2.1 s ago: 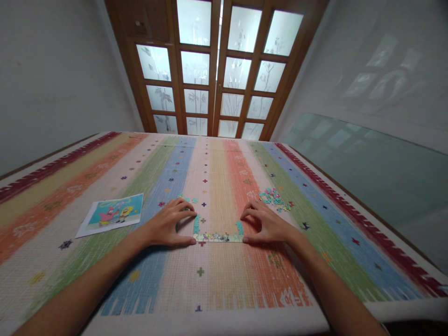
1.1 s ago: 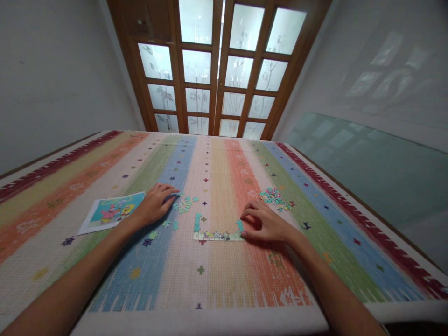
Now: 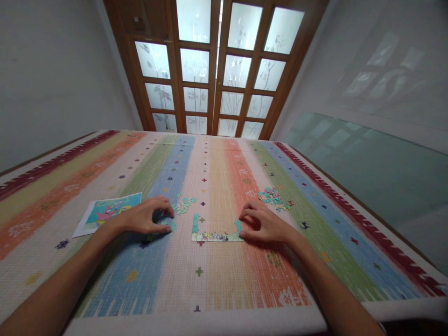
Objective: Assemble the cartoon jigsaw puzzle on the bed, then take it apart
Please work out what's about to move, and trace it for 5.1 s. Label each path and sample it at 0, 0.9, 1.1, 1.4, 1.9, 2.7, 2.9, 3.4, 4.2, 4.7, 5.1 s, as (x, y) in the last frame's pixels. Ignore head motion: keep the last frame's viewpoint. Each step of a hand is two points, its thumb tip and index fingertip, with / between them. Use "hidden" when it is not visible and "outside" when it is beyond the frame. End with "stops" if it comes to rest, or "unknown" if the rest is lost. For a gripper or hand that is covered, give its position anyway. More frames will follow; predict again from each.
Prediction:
turquoise puzzle piece: (173, 226) (182, 223) (197, 227) (210, 234) (214, 237) (239, 215) stops
left hand: (170, 227)/(171, 219) (182, 225)/(179, 225) (195, 228)/(196, 227) (211, 238)/(207, 234) (220, 249)/(213, 242) (194, 233)/(189, 231) (194, 235)/(186, 236) (196, 238)/(188, 237) (196, 237)/(197, 217) (195, 240)/(196, 217) (195, 241)/(196, 217)
right hand: (241, 235)/(241, 225) (238, 224)/(239, 225) (231, 232)/(229, 232) (218, 243)/(217, 243) (215, 240)/(216, 240) (240, 211)/(240, 213) (239, 213)/(239, 215) (237, 215)/(237, 217) (241, 232)/(238, 218) (244, 242)/(238, 218) (244, 242)/(238, 218)

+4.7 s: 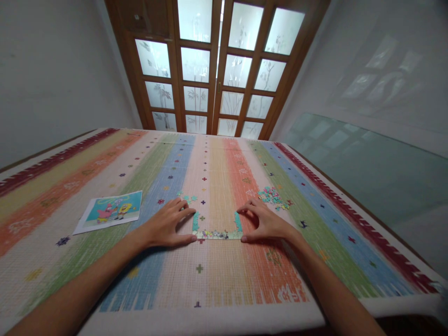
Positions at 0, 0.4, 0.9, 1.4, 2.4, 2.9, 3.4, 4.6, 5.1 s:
turquoise puzzle piece: (186, 198) (186, 198) (186, 198) (186, 198) (186, 198) (186, 198) (186, 198) (193, 200) (214, 224)
left hand: (195, 238)/(197, 215) (195, 239)/(196, 215) (196, 239)/(196, 216) (196, 235)/(196, 215) (181, 206)/(182, 199) (179, 199)/(182, 197) (184, 197)/(185, 198) (192, 201)/(191, 202) (214, 225)/(209, 224)
right hand: (243, 241)/(238, 217) (243, 240)/(238, 217) (242, 239)/(239, 217) (241, 226)/(241, 217) (241, 218)/(240, 218) (241, 214)/(241, 217) (241, 213)/(241, 216) (237, 214)/(236, 219) (219, 234)/(213, 233)

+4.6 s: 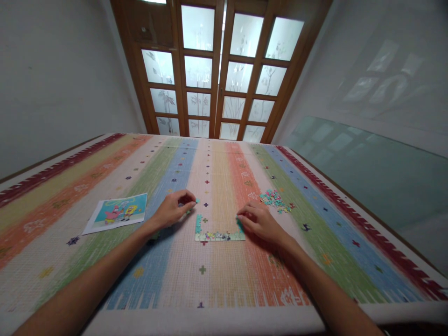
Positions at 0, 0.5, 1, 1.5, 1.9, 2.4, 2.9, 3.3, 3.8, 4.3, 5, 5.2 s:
turquoise puzzle piece: (196, 202) (216, 226) (240, 213) stops
left hand: (195, 203)/(194, 204) (216, 226)/(211, 225) (204, 232)/(204, 229) (203, 235)/(203, 233) (204, 235)/(202, 233) (203, 235)/(202, 233) (203, 233)/(202, 231) (169, 196)/(172, 195) (171, 200)/(174, 200) (178, 210)/(178, 206) (178, 211)/(180, 209) (173, 222)/(172, 219)
right hand: (239, 216)/(238, 221) (221, 236)/(215, 234) (244, 212)/(241, 211) (238, 211)/(236, 212) (239, 210)/(237, 211) (241, 208)/(238, 209) (240, 213)/(237, 212) (238, 221)/(236, 212) stops

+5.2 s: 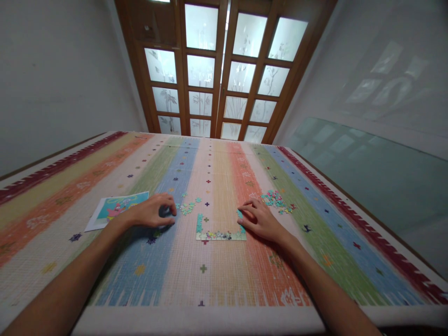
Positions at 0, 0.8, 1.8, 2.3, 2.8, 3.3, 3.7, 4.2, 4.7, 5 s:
left hand: (174, 220)/(173, 218) (170, 214)/(172, 212) (185, 209)/(185, 210) (187, 213)/(187, 212) (182, 210)/(186, 209) (182, 209)/(180, 211) (175, 206)/(176, 207) (181, 209)/(183, 208) (183, 215)/(185, 214) (170, 207)/(180, 201)

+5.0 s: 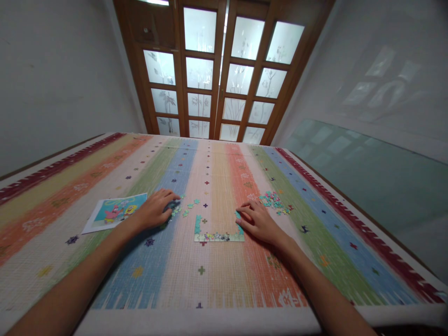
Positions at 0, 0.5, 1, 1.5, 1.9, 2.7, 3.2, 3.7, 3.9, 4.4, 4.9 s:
left hand: (168, 209)/(179, 202) (163, 212)/(166, 213) (167, 220)/(168, 217) (159, 219)/(163, 219) (158, 225)/(162, 224) (175, 210)/(174, 211) (167, 205)/(169, 206) (167, 211)/(167, 211) (170, 209)/(172, 209) (165, 206)/(166, 208) (181, 202)/(185, 195)

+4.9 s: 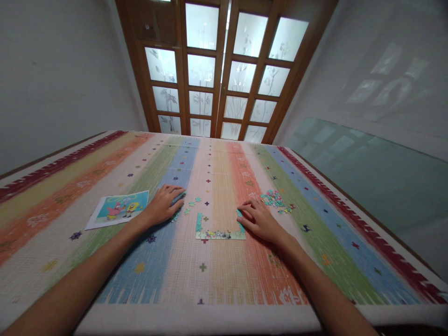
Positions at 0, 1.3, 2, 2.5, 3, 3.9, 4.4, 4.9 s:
left hand: (182, 200)/(186, 193) (200, 210)/(204, 211) (201, 208)/(201, 211) (201, 208)/(201, 211) (190, 199)/(194, 197) (174, 207)/(178, 205) (181, 203)/(180, 203) (178, 202)/(178, 203)

